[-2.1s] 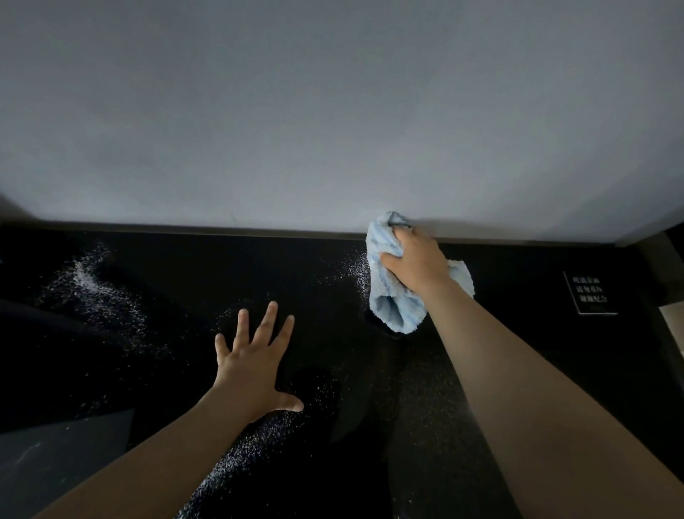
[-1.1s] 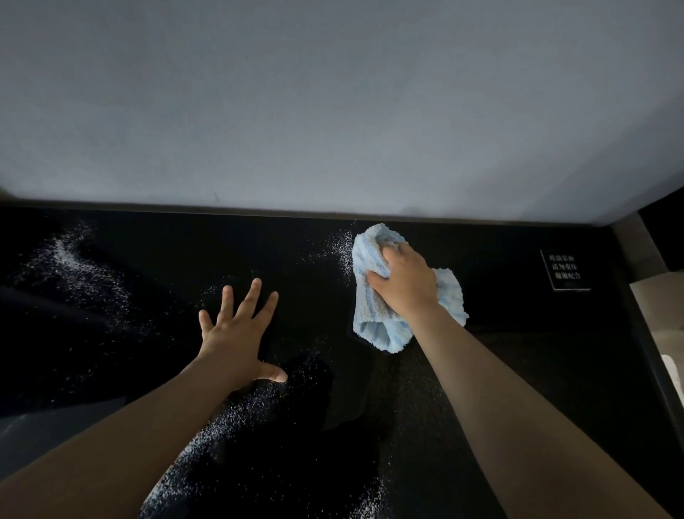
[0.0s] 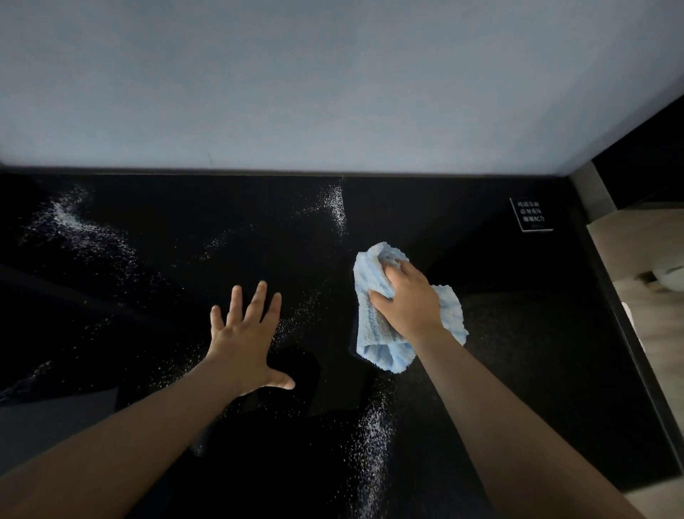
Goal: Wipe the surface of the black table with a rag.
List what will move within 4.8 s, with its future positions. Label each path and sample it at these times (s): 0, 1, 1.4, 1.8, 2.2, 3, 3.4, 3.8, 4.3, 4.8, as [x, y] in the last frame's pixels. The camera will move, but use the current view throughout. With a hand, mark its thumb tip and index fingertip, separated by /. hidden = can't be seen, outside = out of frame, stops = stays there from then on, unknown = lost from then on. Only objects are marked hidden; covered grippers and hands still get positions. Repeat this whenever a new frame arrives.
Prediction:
light blue rag: [397, 309] [408, 401] [415, 460] outside outside outside [390, 303] [357, 199] [345, 198] [346, 213]
left hand: [297, 383]/[274, 291] [287, 402]/[269, 304] [273, 475]/[264, 357] [264, 506]/[266, 383] [264, 512]/[268, 386] [271, 464]/[263, 376] [252, 359]/[234, 297] [252, 304]/[223, 245] [254, 313]/[223, 244] [254, 314]/[224, 245]
right hand: [372, 291]/[382, 268] [382, 379]/[396, 342] [386, 433]/[405, 395] [393, 488]/[416, 444] outside/[424, 492] [431, 495]/[453, 445] [375, 281]/[385, 250] [344, 178]/[353, 161] [327, 179]/[336, 164] [327, 195]/[338, 178]

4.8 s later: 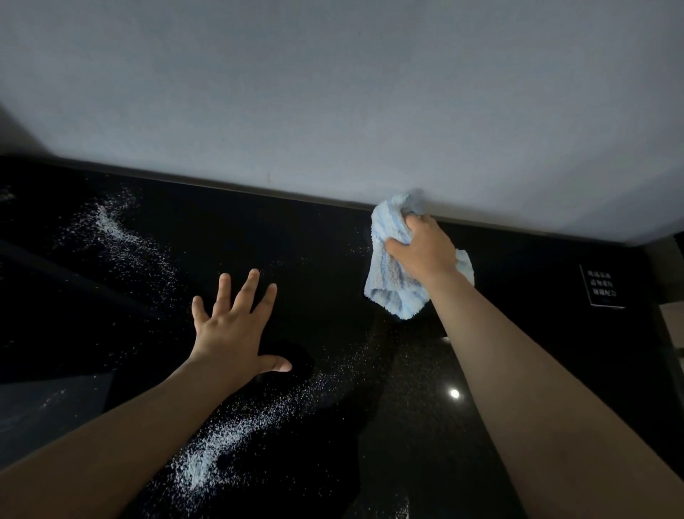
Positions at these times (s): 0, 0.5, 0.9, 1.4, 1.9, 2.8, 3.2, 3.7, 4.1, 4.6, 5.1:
light blue rag: [404, 259] [407, 294] [410, 322] [412, 363] [414, 407] outside outside outside outside outside outside
left hand: [294, 365]/[271, 279] [294, 365]/[271, 279] [293, 365]/[272, 280] [296, 444]/[277, 333] [272, 481]/[260, 354] outside/[212, 427] outside/[209, 436] outside/[209, 441] outside/[209, 443] outside/[211, 441] [239, 502]/[216, 404]
right hand: [388, 237]/[401, 219] [388, 272]/[402, 252] [390, 300]/[405, 276] [391, 339]/[407, 311] [392, 382]/[411, 348] [391, 506]/[417, 456] outside outside outside outside outside/[454, 494]

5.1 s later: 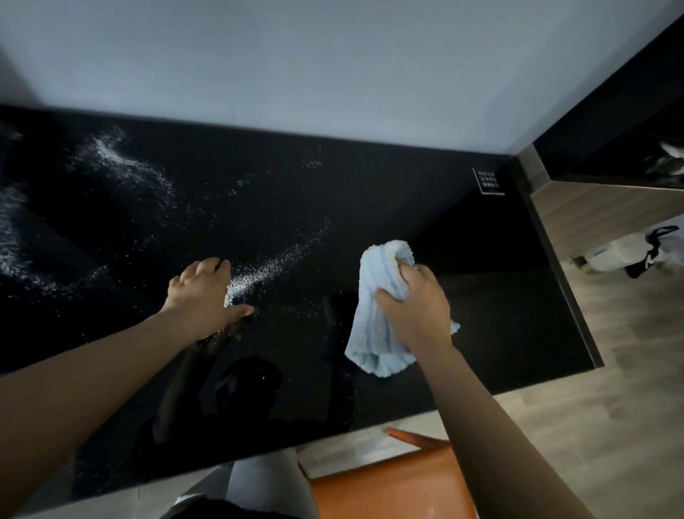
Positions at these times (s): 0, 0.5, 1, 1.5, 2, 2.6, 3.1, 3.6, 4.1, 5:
light blue rag: [387, 311] [347, 176] [323, 160] [324, 173] [331, 195] [335, 224] [341, 257] [347, 295] [349, 338] [361, 432]
left hand: [255, 308]/[226, 259] [249, 248]/[220, 206] [257, 248]/[218, 199] [258, 247]/[219, 199] [257, 248]/[220, 198] [256, 293]/[222, 234] [246, 328]/[220, 247] [248, 334]/[217, 254] [229, 373]/[197, 280] [225, 396]/[184, 318]
right hand: [379, 290]/[389, 269] [338, 159]/[346, 154] [308, 142]/[316, 136] [308, 156]/[316, 146] [310, 179]/[320, 163] [314, 209]/[324, 189] [318, 245]/[330, 221] [323, 281]/[334, 255] [327, 323]/[340, 293] [333, 418]/[344, 376]

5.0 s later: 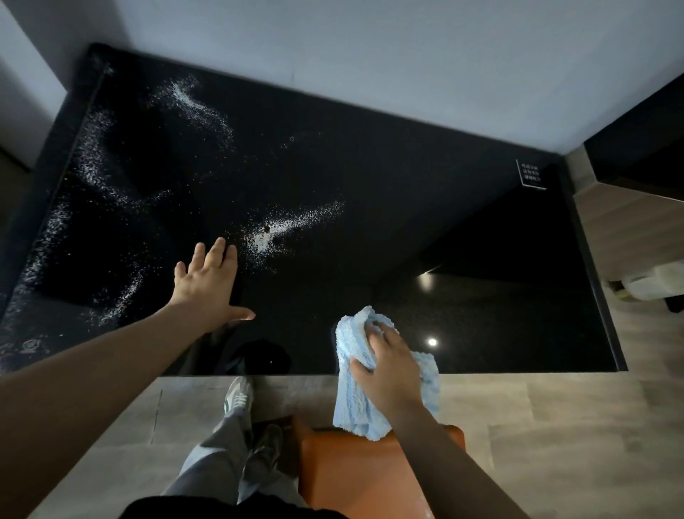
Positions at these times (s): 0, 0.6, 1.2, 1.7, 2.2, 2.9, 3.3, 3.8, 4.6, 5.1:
light blue rag: [375, 373] [387, 422] [361, 262] [357, 176] [355, 115] [342, 124] [342, 134] [344, 152] [347, 185] [348, 203]
left hand: [258, 316]/[231, 242] [259, 371]/[228, 295] [216, 278]/[195, 220] [228, 217]/[213, 171] [260, 186]/[240, 136] [258, 203]/[238, 146] stops
right hand: [351, 356]/[366, 323] [372, 399]/[379, 393] [355, 239]/[363, 235] [353, 152]/[365, 145] [347, 91]/[357, 90] [326, 99]/[335, 94] [325, 112]/[336, 107] [327, 132]/[338, 123] [327, 167]/[339, 154] [327, 186]/[338, 172]

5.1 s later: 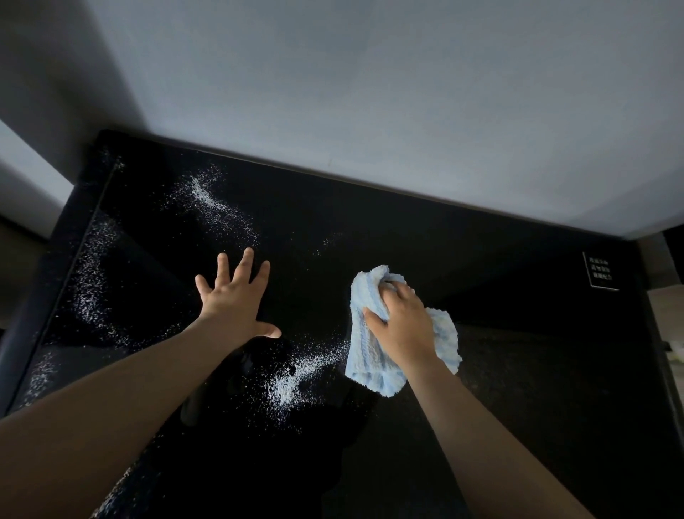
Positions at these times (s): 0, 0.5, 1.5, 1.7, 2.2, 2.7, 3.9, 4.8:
light blue rag: [390, 332] [390, 359] [383, 456] [381, 483] outside outside [389, 489] [376, 224]
left hand: [282, 333]/[265, 257] [282, 334]/[265, 259] [231, 485]/[233, 362] [229, 483]/[235, 361] [231, 480]/[238, 358] [231, 480]/[238, 360] [227, 439]/[226, 361] [258, 343]/[236, 260]
right hand: [366, 310]/[379, 288] [365, 335]/[378, 311] [356, 425]/[374, 394] [354, 448]/[374, 418] [348, 509]/[371, 472] outside [383, 455]/[408, 420] [361, 197]/[373, 179]

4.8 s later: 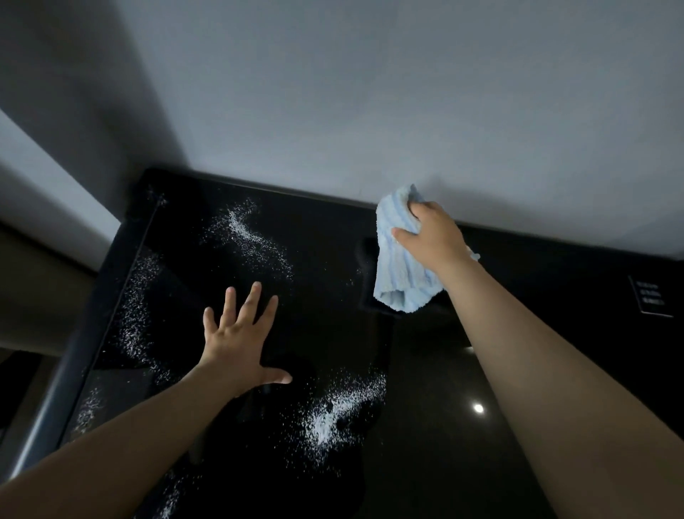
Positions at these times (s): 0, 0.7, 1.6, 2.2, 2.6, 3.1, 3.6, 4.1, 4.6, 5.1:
light blue rag: [410, 253] [396, 251] [402, 297] [406, 340] [407, 363] [406, 398] [407, 454] [403, 518] outside outside
left hand: [295, 377]/[272, 292] [294, 378]/[273, 291] [293, 377]/[272, 291] [294, 377]/[273, 291] [293, 377]/[273, 292] [290, 430]/[283, 349] [265, 512]/[267, 395] outside/[260, 418] stops
right hand: [396, 227]/[406, 208] [369, 225]/[384, 214] [371, 275]/[384, 253] [372, 319]/[385, 295] [371, 341]/[385, 315] [370, 375]/[385, 346] [368, 428]/[384, 396] [363, 485]/[384, 447] outside/[376, 507] outside

